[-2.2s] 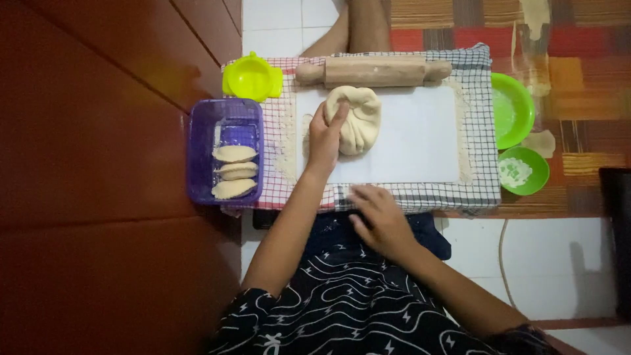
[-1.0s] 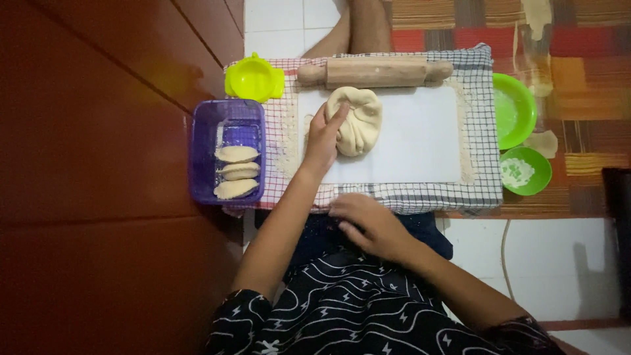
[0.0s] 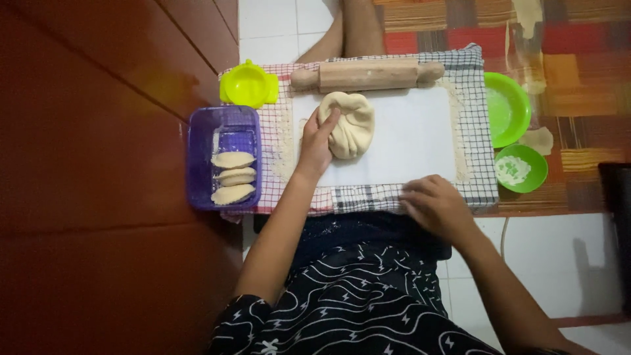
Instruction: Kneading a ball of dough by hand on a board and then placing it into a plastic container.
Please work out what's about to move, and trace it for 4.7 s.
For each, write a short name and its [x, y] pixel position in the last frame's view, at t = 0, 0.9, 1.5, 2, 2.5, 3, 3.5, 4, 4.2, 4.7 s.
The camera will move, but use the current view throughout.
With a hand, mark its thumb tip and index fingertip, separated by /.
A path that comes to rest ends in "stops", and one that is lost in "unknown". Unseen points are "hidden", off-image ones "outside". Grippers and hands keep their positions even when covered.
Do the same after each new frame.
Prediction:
left hand: [338, 110]/[336, 100] [336, 110]/[334, 100] [337, 109]/[335, 101] [336, 110]/[335, 102] [336, 110]/[335, 103] [333, 113]/[337, 104] [334, 114]/[338, 104] [330, 115]/[337, 105] [336, 118]/[345, 108] [341, 119]/[347, 108]
right hand: [407, 203]/[403, 198] [456, 113]/[456, 92] [457, 97]/[452, 89] [456, 96]/[452, 90] [459, 99]/[458, 100] [460, 102]/[459, 96] [456, 99]/[458, 99] [454, 103]/[455, 91] [452, 102]/[453, 95] [462, 94]/[460, 96]

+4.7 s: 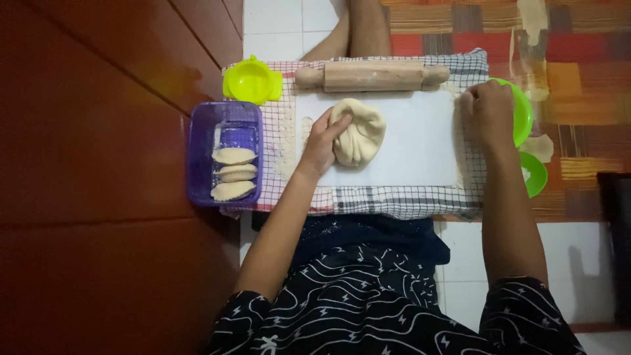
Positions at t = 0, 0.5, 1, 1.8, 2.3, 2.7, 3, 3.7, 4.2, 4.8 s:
large ball of pale dough: [358, 132] [359, 133] [359, 133] [348, 124] [359, 127] [361, 134] [360, 138] [365, 132] [359, 131] [353, 134]
left hand: [347, 118]/[353, 108] [350, 117]/[352, 106] [351, 118]/[352, 107] [323, 111]/[336, 100] [349, 128]/[347, 96] [338, 118]/[365, 104] [337, 114]/[364, 112] [358, 132]/[356, 99] [359, 124]/[354, 103] [341, 124]/[347, 104]
right hand: [468, 97]/[466, 98] [451, 99]/[459, 93] [468, 99]/[468, 95] [353, 151]/[372, 104] [360, 136]/[363, 115] [361, 137]/[362, 114] [374, 137]/[362, 113] [372, 137]/[379, 111] [397, 122]/[382, 99] [360, 147]/[354, 128]

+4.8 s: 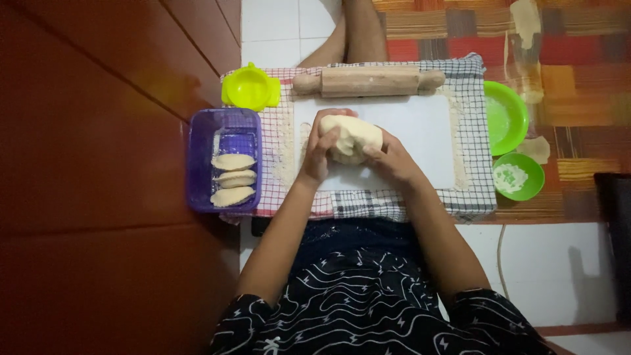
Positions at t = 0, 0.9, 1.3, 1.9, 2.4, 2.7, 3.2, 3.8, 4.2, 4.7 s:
large ball of pale dough: [351, 138] [355, 139] [353, 138] [357, 143] [359, 140] [363, 137] [359, 142] [364, 138] stops
left hand: [339, 129]/[345, 109] [352, 131]/[348, 112] [362, 136]/[346, 107] [354, 144]/[354, 113] [332, 139]/[361, 109] [373, 163]/[376, 115] [336, 138]/[341, 95] [374, 153]/[361, 122] [381, 164]/[367, 125] [372, 152]/[362, 121]
right hand: [358, 151]/[352, 132] [378, 137]/[364, 126] [356, 142]/[359, 123] [352, 145]/[364, 119] [367, 147]/[369, 114] [359, 142]/[367, 116] [363, 142]/[370, 121] [383, 137]/[376, 114] [400, 123]/[375, 110] [385, 131]/[374, 110]

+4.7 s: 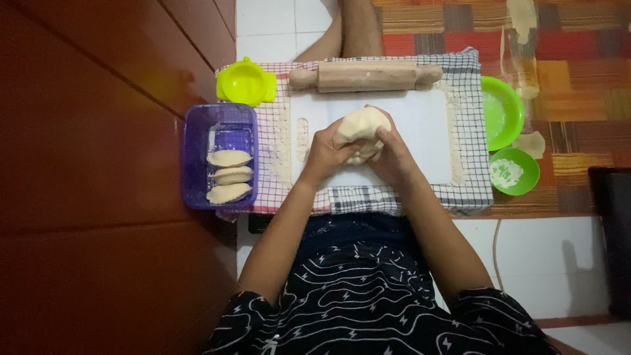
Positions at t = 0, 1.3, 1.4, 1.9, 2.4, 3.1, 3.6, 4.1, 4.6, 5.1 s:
large ball of pale dough: [361, 133] [363, 139] [362, 137] [345, 133] [354, 130] [357, 129] [359, 125] [358, 126] [351, 137] [352, 136]
left hand: [368, 148]/[358, 116] [365, 159]/[363, 114] [365, 158]/[360, 115] [330, 122]/[326, 99] [331, 125]/[349, 96] [341, 124]/[349, 98] [345, 128]/[344, 95] [354, 128]/[346, 98] [335, 133]/[355, 99] [362, 142]/[355, 109]
right hand: [382, 126]/[371, 104] [363, 155]/[360, 139] [360, 149]/[358, 131] [362, 148]/[353, 126] [350, 148]/[352, 124] [342, 156]/[351, 122] [352, 161]/[354, 121] [372, 142]/[359, 113] [373, 136]/[356, 123] [352, 150]/[358, 112]

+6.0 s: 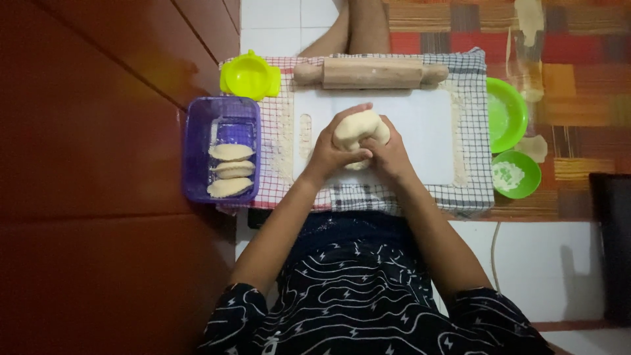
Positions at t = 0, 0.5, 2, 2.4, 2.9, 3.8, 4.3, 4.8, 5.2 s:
large ball of pale dough: [361, 136] [360, 137] [377, 133] [376, 133] [372, 134] [370, 136] [366, 138] [351, 141] [349, 134]
left hand: [377, 159]/[364, 106] [324, 121]/[363, 102] [303, 127]/[318, 85] [315, 132]/[337, 92] [364, 153]/[358, 110] [375, 139]/[372, 112] [358, 134]/[365, 111] [320, 117]/[339, 115] [304, 124]/[324, 111]
right hand: [357, 142]/[361, 122] [362, 150]/[362, 119] [381, 137]/[395, 114] [372, 138]/[381, 111] [371, 138]/[381, 110] [357, 148]/[371, 114] [362, 146]/[364, 124] [346, 164]/[364, 109] [378, 130]/[364, 113]

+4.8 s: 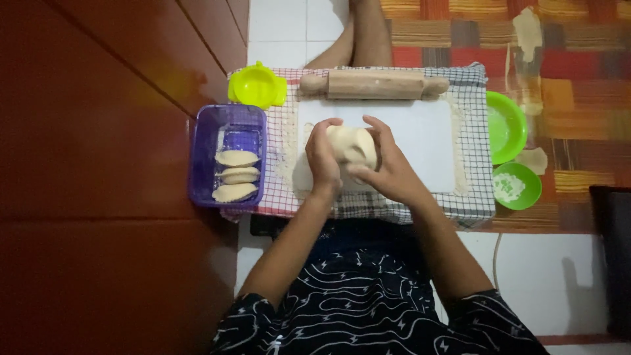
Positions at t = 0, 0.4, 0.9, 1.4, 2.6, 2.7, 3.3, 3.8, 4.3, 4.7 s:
large ball of pale dough: [352, 147] [350, 141] [369, 154] [372, 160] [367, 126] [356, 128] [359, 157] [368, 158] [369, 178] [372, 180]
left hand: [321, 123]/[340, 122] [306, 130]/[325, 118] [338, 131]/[363, 130] [354, 122]/[362, 124] [328, 131]/[348, 113] [316, 122]/[342, 113] [330, 131]/[353, 143] [341, 141]/[366, 147] [357, 150]/[354, 175] [376, 148]/[378, 98]
right hand: [347, 169]/[364, 116] [378, 137]/[365, 120] [414, 131]/[376, 138] [406, 125]/[384, 81] [418, 125]/[384, 110] [387, 132]/[373, 111] [401, 132]/[365, 144] [401, 133]/[380, 148] [403, 144]/[373, 172] [391, 163]/[363, 114]

